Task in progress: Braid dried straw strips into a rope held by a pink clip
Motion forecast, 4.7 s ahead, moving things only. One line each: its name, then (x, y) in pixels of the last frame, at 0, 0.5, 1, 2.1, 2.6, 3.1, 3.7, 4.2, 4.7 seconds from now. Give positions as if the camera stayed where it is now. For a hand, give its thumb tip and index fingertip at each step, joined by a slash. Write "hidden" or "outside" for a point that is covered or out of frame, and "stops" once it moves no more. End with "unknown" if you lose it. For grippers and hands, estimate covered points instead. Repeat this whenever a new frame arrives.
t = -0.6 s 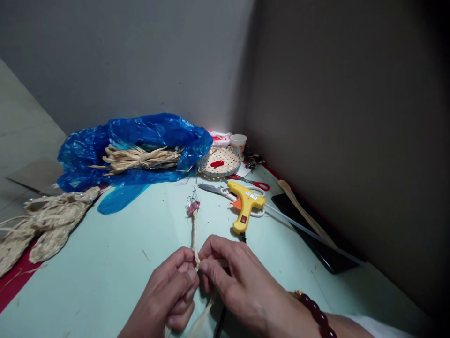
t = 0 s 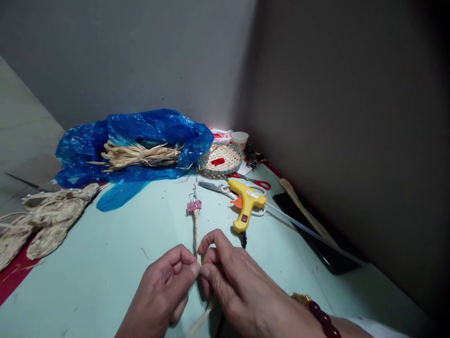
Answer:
left hand: (207, 253)/(195, 276) (199, 255)/(191, 279) (202, 262)/(192, 281) (202, 273)/(201, 280) unknown
right hand: (205, 268)/(205, 266) (201, 268)/(207, 283) (196, 303)/(200, 312) (199, 272)/(202, 284) (205, 274)/(201, 293) (199, 276)/(191, 294) (201, 274)/(191, 276) (206, 279)/(201, 269) (213, 278)/(223, 293)

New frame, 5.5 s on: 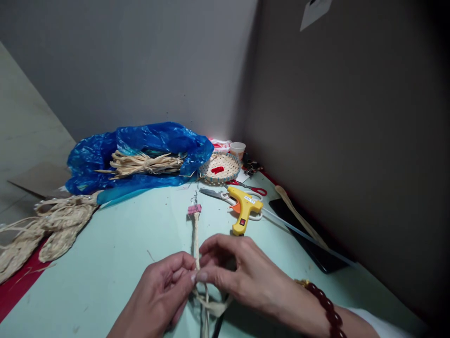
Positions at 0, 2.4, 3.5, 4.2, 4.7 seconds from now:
braided straw rope: (197, 260) (198, 258) (196, 267) (185, 267) hidden
pink binder clip: (195, 209) (195, 209) (195, 209) (192, 212) (184, 206)
left hand: (207, 269)/(199, 286) (200, 262)/(198, 274) (205, 268)/(196, 283) (186, 274)/(178, 285) unknown
right hand: (202, 272)/(201, 263) (203, 269)/(201, 289) (203, 283)/(202, 277) (191, 202)/(196, 201) (181, 195)/(183, 195)

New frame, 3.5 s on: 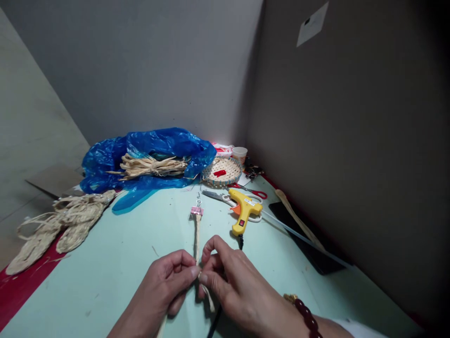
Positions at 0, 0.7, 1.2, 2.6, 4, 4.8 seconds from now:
braided straw rope: (197, 261) (187, 262) hidden (164, 217) (186, 213) (184, 215)
pink binder clip: (197, 211) (195, 212) (187, 206) hidden (195, 201) (191, 202)
left hand: (206, 262)/(197, 276) (188, 268)/(180, 278) unknown
right hand: (203, 275)/(202, 270) (194, 203)/(198, 202) (184, 196)/(187, 196) unknown

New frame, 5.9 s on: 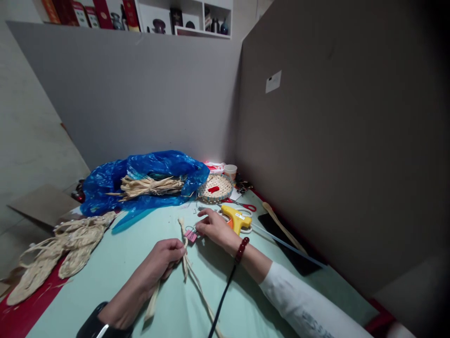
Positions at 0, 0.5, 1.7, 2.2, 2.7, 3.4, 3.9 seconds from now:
braided straw rope: (185, 252) (186, 255) (180, 237) (170, 234) (162, 235) stops
pink binder clip: (191, 236) (192, 242) (188, 230) (180, 227) (172, 228) (173, 224) (172, 222)
left hand: (189, 249)/(181, 256) (190, 254)/(181, 263) (184, 233)/(180, 240) (175, 230)/(170, 226) (168, 234)/(161, 223) (168, 234)/(165, 226) (167, 234)/(159, 225)
right hand: (198, 228)/(196, 219) (203, 236)/(187, 238) (201, 207)/(197, 209) (191, 236)/(177, 226) (177, 235)/(178, 235) (169, 238)/(176, 231) (184, 235)/(185, 235)

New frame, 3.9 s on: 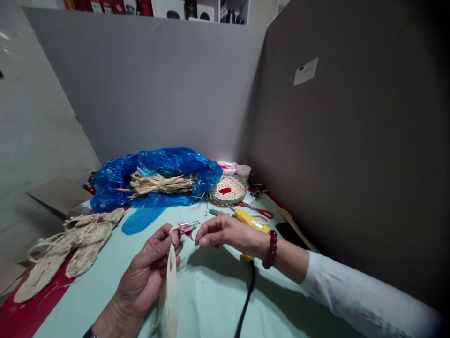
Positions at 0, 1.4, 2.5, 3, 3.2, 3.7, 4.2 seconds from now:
braided straw rope: (172, 244) (201, 238) (202, 243) (203, 243) (204, 245) (205, 249) (207, 254)
pink binder clip: (185, 228) (204, 223) (203, 227) (203, 226) (205, 228) stops
left hand: (179, 243)/(171, 231) (205, 238)/(199, 244) (206, 244)/(199, 249) (207, 242)/(202, 253) (209, 242)/(205, 251) (210, 248)/(205, 258) (212, 250)/(207, 255)
right hand: (199, 246)/(198, 244) (203, 208)/(204, 204) (200, 218)/(202, 212) (200, 215)/(201, 209) (203, 216)/(204, 210) (212, 216)/(214, 214) (215, 259)/(214, 257)

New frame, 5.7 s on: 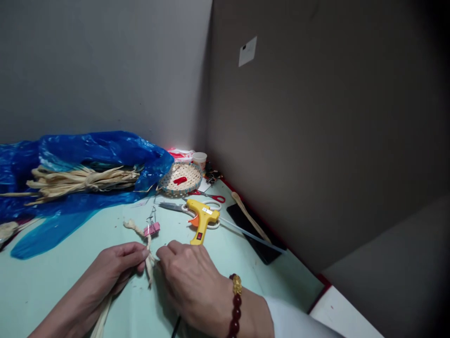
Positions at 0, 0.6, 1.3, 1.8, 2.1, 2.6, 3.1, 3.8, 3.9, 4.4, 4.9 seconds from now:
braided straw rope: (149, 253) (148, 251) (146, 254) (147, 263) (144, 266) (147, 263) (144, 266) (143, 269) (143, 269) (147, 266) (145, 265)
single dried straw strip: (250, 218) (245, 211) (180, 229) (145, 248) (152, 252) (155, 254) (157, 254) (156, 255) (157, 256) (154, 253) (158, 256)
left hand: (157, 252)/(144, 263) (157, 248)/(142, 265) (152, 249)/(142, 266) (152, 249)/(153, 251) (149, 254)/(148, 244) (151, 249)/(152, 254) (153, 247)/(153, 255) (156, 252)/(155, 256) (155, 252)/(157, 253) (155, 254)/(155, 261) (149, 254)/(154, 259)
right hand: (170, 271)/(162, 265) (249, 232)/(245, 239) (199, 240)/(199, 241) (154, 254)/(152, 260) (162, 259)/(154, 258) (167, 250)/(160, 245) (165, 250)/(158, 247) (164, 248)/(158, 240) (166, 246)/(160, 237) (160, 248)/(151, 242) (163, 243)/(156, 238)

